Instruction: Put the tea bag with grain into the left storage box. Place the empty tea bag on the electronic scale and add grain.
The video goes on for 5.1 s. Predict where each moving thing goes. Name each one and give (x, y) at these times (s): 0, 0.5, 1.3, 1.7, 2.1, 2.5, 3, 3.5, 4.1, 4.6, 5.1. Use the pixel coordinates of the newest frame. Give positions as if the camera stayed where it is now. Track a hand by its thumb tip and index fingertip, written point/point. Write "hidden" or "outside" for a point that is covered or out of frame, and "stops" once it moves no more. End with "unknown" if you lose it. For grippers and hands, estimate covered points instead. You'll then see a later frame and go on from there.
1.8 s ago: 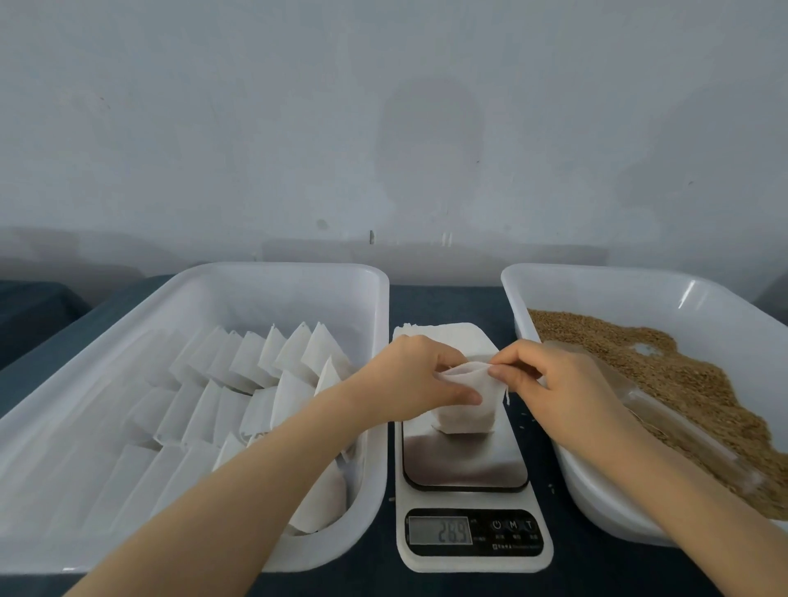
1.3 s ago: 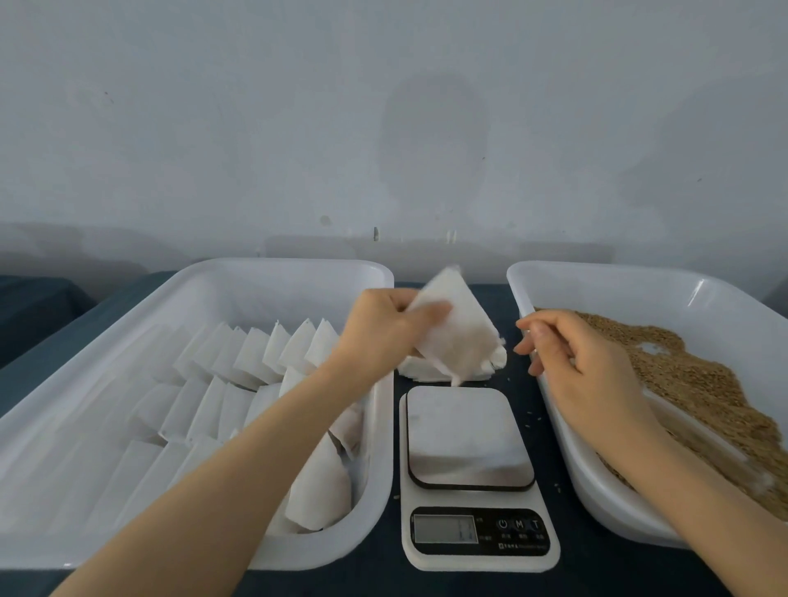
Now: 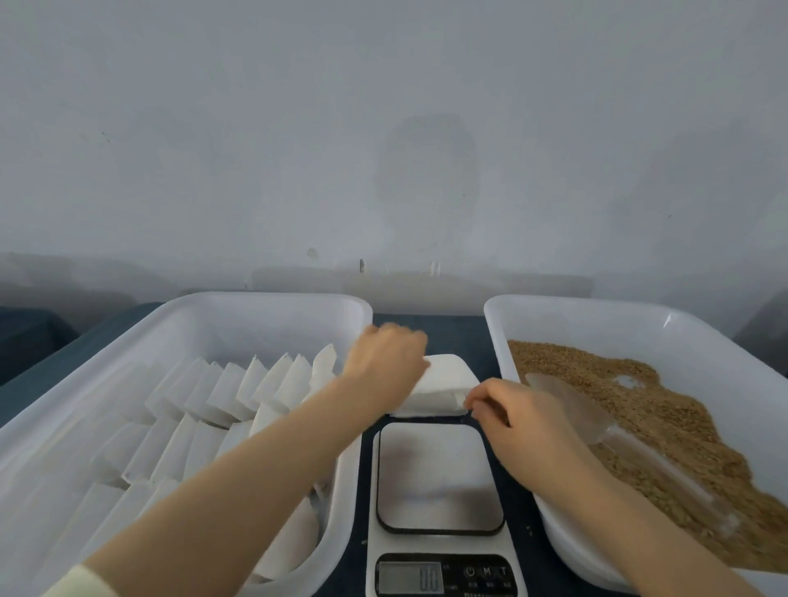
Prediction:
white tea bag: (441, 375) (449, 374) (449, 362) (465, 391) (463, 411) (474, 421) (450, 389) (445, 379) (452, 389) (458, 394) (465, 391)
left hand: (428, 351)/(417, 341) (411, 385)/(422, 383) (439, 376)/(459, 370) (438, 352)/(454, 363) (436, 360)/(449, 372) (448, 396)/(453, 402) (453, 385)/(453, 391) (457, 391)/(456, 397) (455, 393)/(464, 385) (465, 394)/(457, 406) (474, 402)/(452, 415)
right hand: (476, 396)/(466, 405) (472, 397)/(462, 406) (475, 358)/(460, 367) (470, 367)/(469, 385) (473, 368)/(504, 406) (471, 369)/(478, 378) (451, 383)/(441, 366) (441, 391)/(442, 406) (458, 381)/(436, 354) (467, 386)/(456, 399) (479, 390)/(478, 384)

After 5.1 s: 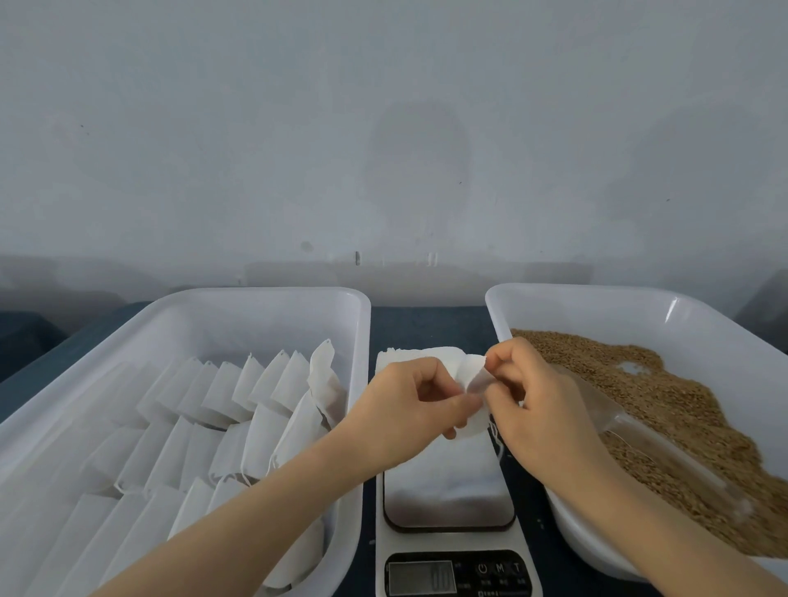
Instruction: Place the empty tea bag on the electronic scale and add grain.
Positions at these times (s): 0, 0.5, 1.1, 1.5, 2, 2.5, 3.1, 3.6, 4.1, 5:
white tea bag: (474, 384) (467, 381) (454, 375) (447, 371) (467, 385) (451, 386) (458, 397) (458, 404) stops
clear plastic scoop: (630, 428) (630, 428) (630, 428) (630, 428) (630, 428) (630, 428) (616, 421) (609, 424) (610, 426) (602, 402)
left hand: (483, 395)/(460, 409) (474, 387)/(459, 400) (428, 341)/(414, 327) (405, 326)/(417, 340) (489, 437)/(476, 317) (473, 410)/(455, 354) (493, 436)/(466, 378) (489, 439)/(467, 383) (488, 443)/(467, 386) (486, 445)/(463, 389)
right hand: (487, 382)/(487, 376) (486, 395)/(462, 405) (478, 372)/(456, 354) (465, 359)/(454, 356) (473, 384)/(457, 386) (492, 361)/(473, 367) (587, 408)/(602, 416) (585, 435)/(611, 428) (569, 430)/(584, 380) (565, 420)/(586, 387)

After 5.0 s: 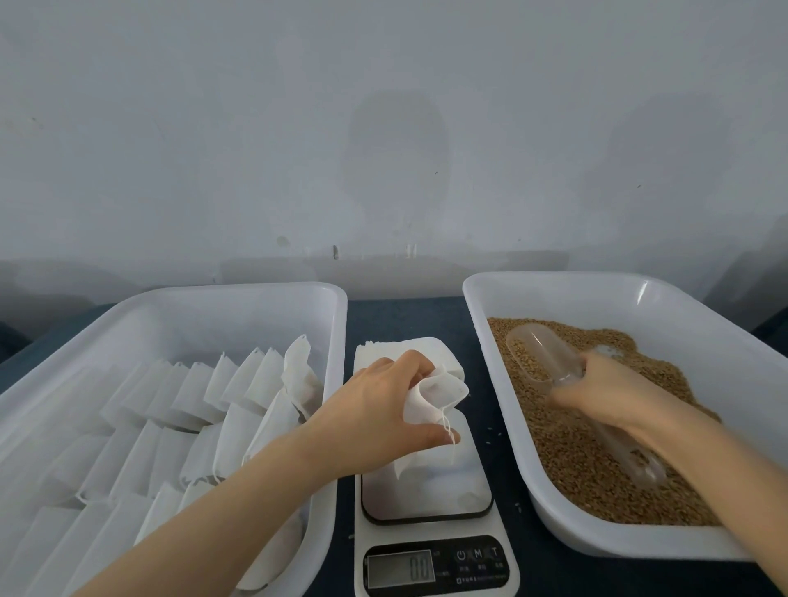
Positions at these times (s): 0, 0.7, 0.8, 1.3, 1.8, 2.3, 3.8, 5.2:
white tea bag: (431, 399) (422, 397) (422, 393) (410, 370) (418, 392) (419, 401) (429, 427) (426, 426)
clear plastic scoop: (576, 385) (577, 356) (584, 343) (532, 341) (523, 350) (514, 348) (508, 302) (582, 382)
left hand: (461, 434)/(437, 379) (454, 417)/(431, 359) (454, 416)/(427, 359) (432, 384)/(403, 349) (447, 413)/(412, 363) (458, 421)/(416, 382) (470, 428)/(429, 402) (450, 418)/(420, 397)
right hand: (540, 405)/(561, 372) (573, 353)/(585, 352) (575, 345)/(584, 332) (542, 354)/(522, 324) (543, 365)/(518, 333) (532, 352)/(509, 326) (560, 287)/(517, 297) (574, 384)/(590, 369)

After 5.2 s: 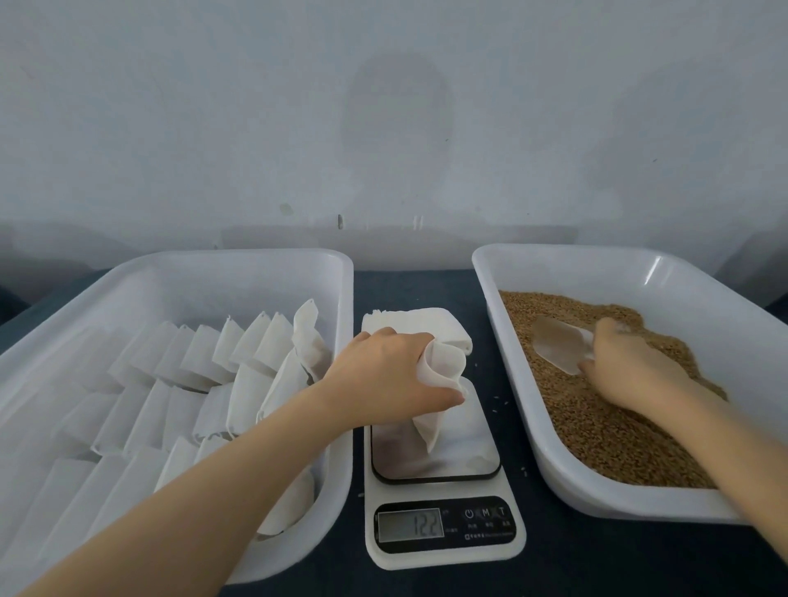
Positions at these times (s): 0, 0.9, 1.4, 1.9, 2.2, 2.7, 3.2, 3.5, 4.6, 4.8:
clear plastic scoop: (591, 353) (573, 360) (586, 310) (573, 284) (556, 299) (548, 299) (528, 281) (513, 276) (599, 346) (596, 363)
left hand: (461, 383)/(430, 363) (462, 384)/(430, 361) (463, 385)/(431, 366) (460, 382)/(428, 367) (465, 381)/(431, 363) (471, 381)/(443, 351) (473, 385)/(447, 340) (473, 383)/(447, 345) (464, 377)/(449, 349) (466, 378)/(451, 350)
right hand: (583, 355)/(599, 341) (549, 348)/(565, 355) (573, 316)/(590, 308) (590, 290)/(575, 273) (575, 301)/(554, 283) (574, 301)/(545, 282) (569, 279)/(523, 264) (576, 263)/(510, 256) (607, 346)/(608, 352) (597, 354)/(609, 359)

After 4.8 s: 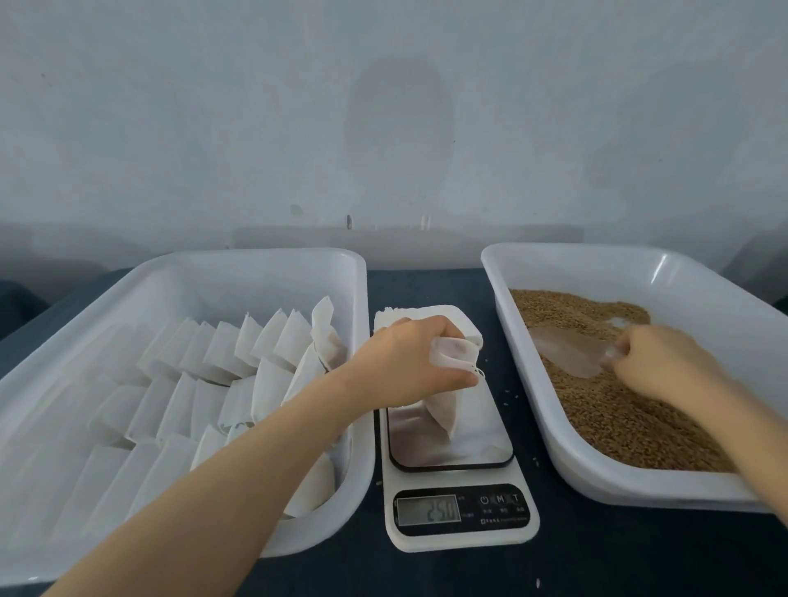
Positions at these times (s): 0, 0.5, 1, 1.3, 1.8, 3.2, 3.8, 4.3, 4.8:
white tea bag: (448, 385) (448, 386) (454, 386) (456, 374) (461, 354) (452, 381) stops
clear plastic scoop: (606, 357) (623, 375) stops
left hand: (480, 370)/(465, 344) (479, 367)/(463, 343) (474, 383)/(463, 351) (455, 371)/(448, 350) (441, 323)/(422, 330) (453, 373)/(435, 374) (456, 353)/(456, 352) stops
right hand: (606, 349)/(617, 354) (533, 305)/(518, 306) (462, 361)/(462, 370) (471, 347)/(465, 350) (492, 323)/(482, 308) (463, 361)/(469, 363) (475, 341)/(472, 345) stops

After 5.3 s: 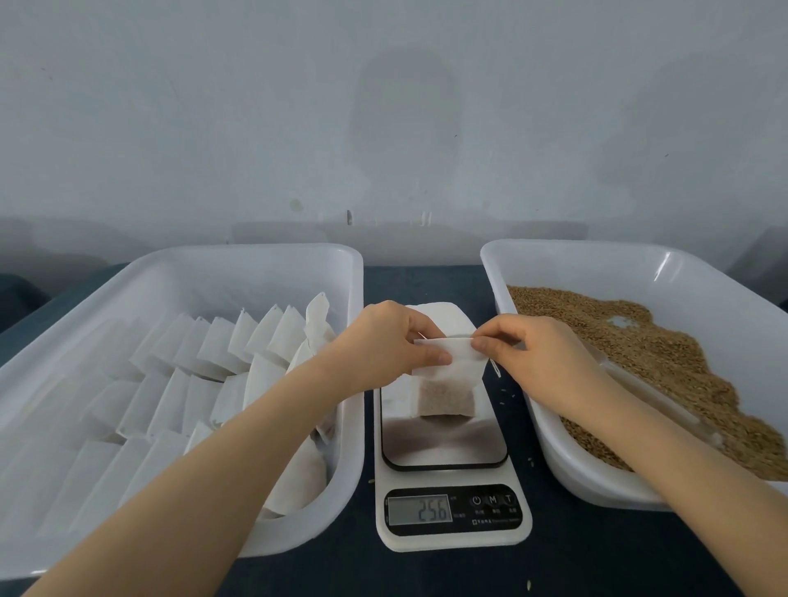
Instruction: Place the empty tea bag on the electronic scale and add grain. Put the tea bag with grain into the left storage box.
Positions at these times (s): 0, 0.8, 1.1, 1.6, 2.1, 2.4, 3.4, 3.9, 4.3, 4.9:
white tea bag: (447, 378) (448, 379) (454, 364) (336, 297) (314, 374) (304, 364) stops
white tea bag: hidden hidden hidden (422, 322) (422, 322) (422, 322) (444, 319) (417, 252) (451, 299) (455, 315)
left hand: (453, 356)/(448, 351) (449, 352)/(440, 356) (447, 337)/(441, 348) (312, 272)/(315, 286) (298, 360)/(296, 375) (292, 346)/(278, 340) (404, 328)/(405, 338) (383, 260)/(398, 274) (424, 285)/(440, 289) (418, 308)/(404, 298)
right hand: (470, 338)/(466, 343) (469, 338)/(465, 343) (472, 326)/(465, 337) (475, 311)/(462, 325) (482, 315)/(465, 329) (483, 313)/(467, 327) (496, 304)/(479, 323) (498, 306)/(481, 323) (499, 289)/(473, 298) (488, 312)/(481, 323)

